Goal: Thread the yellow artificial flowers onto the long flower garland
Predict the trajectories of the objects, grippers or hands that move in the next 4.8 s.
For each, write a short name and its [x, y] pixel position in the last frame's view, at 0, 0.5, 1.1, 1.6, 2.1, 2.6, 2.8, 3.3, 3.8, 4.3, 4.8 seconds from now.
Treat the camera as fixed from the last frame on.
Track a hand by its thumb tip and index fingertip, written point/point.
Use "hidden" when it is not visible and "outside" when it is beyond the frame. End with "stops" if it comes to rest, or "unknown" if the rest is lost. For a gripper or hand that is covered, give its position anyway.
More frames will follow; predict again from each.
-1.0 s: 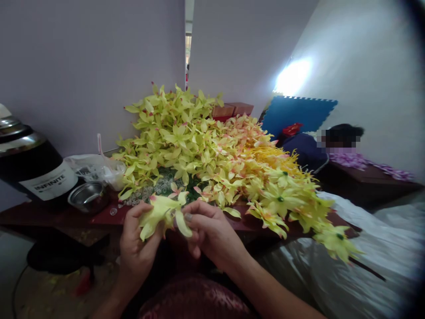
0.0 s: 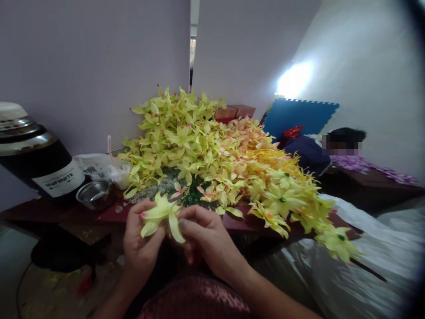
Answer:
yellow-green artificial flower: [163, 215] [165, 221] [170, 219] [174, 216] [174, 219] [177, 217] [179, 221] [184, 213] [180, 213] [177, 210] [184, 203]
pink-handled needle tool: hidden [176, 199] [178, 198] hidden hidden hidden hidden hidden hidden hidden [187, 193]
left hand: [166, 219]/[155, 207] [169, 223]/[159, 206] [175, 222]/[164, 204] [178, 219]/[168, 201] [183, 217]/[169, 188] [186, 218]/[170, 186] [189, 221]/[186, 208] [189, 213]/[180, 206] [189, 212]/[181, 206] [178, 205]/[178, 201] [193, 206]/[181, 196]
right hand: [178, 221]/[178, 225] [186, 212]/[181, 207] [194, 216]/[189, 218] [190, 218]/[183, 200] [183, 220]/[180, 215] [186, 218]/[182, 214] [188, 218]/[184, 214] [200, 216]/[194, 206] [189, 223]/[182, 212] [182, 220]/[179, 208] [188, 215]/[182, 203]

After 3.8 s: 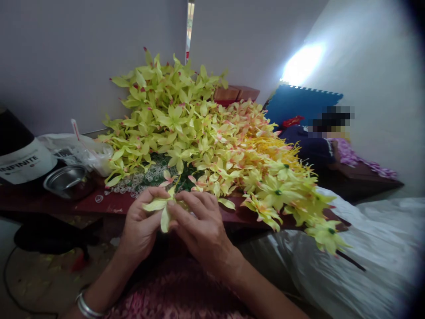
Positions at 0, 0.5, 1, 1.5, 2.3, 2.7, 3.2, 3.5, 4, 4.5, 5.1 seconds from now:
yellow-green artificial flower: [164, 207] [162, 204] [170, 196] [176, 181] [166, 177] [163, 178] [157, 184] [162, 185] [175, 194] [186, 206] [187, 206]
pink-handled needle tool: hidden hidden [175, 184] [173, 172] [159, 164] hidden hidden hidden hidden hidden hidden
left hand: [175, 206]/[167, 199] [162, 199]/[164, 193] [180, 199]/[168, 187] [181, 185]/[170, 175] [168, 178]/[157, 171] [164, 179]/[155, 173] [156, 183]/[148, 175] [162, 184]/[153, 178] [176, 191]/[167, 183] [192, 202]/[183, 197] [193, 200]/[183, 197]
right hand: [174, 219]/[167, 206] [167, 214]/[164, 201] [174, 209]/[169, 195] [258, 167]/[272, 141] [194, 190]/[192, 194] [198, 187]/[189, 187] [189, 204]/[188, 208] [192, 198]/[188, 202] [199, 185]/[194, 184] [201, 179]/[199, 178] [207, 181]/[199, 177]

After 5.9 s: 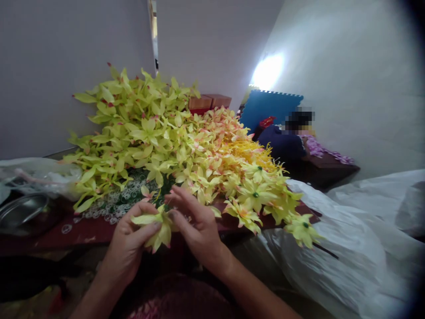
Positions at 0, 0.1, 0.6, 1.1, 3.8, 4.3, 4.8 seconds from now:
yellow-green artificial flower: [160, 226] [158, 229] [139, 224] [133, 223] [142, 226] [157, 221] [172, 215]
small green plastic flower cap: [165, 211] [159, 219] hidden hidden hidden hidden hidden
left hand: [165, 224]/[155, 220] [162, 224]/[152, 219] [156, 230]/[145, 215] [149, 225]/[138, 205] unknown
right hand: [173, 218]/[171, 193] [179, 217]/[176, 194] [152, 233]/[144, 216] [151, 241]/[139, 221] [150, 226]/[152, 236] unknown

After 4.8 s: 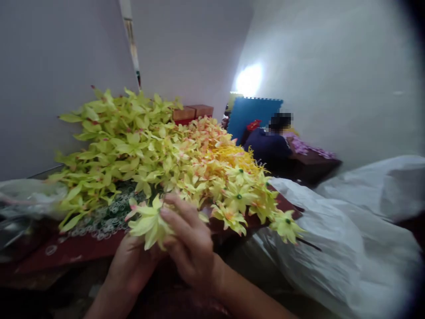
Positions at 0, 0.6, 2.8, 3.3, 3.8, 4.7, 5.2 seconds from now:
yellow-green artificial flower: [151, 222] [162, 228] [301, 168] hidden hidden hidden hidden
pink-handled needle tool: hidden hidden hidden [108, 216] [131, 146] [117, 129] [139, 129]
left hand: [159, 224]/[157, 215] [172, 237]/[166, 217] unknown
right hand: [165, 239]/[157, 213] [168, 261]/[171, 222] [298, 174]/[299, 163] [279, 181]/[282, 167] [198, 196]/[187, 188] [97, 235]/[89, 234] unknown

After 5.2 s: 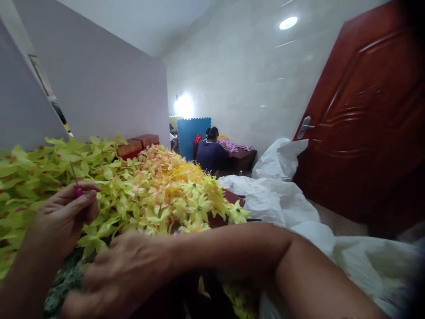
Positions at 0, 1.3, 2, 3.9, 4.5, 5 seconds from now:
pink-handled needle tool: [78, 188] hidden hidden hidden [135, 240] [136, 243]
yellow plastic stamen: hidden [194, 158] [191, 165] hidden [140, 229] [139, 234]
small pink-tipped yellow petal piece: hidden hidden hidden [152, 218] [146, 228] [145, 236]
left hand: [99, 191]/[99, 191] [198, 159]/[194, 159] [195, 163]/[192, 163] unknown

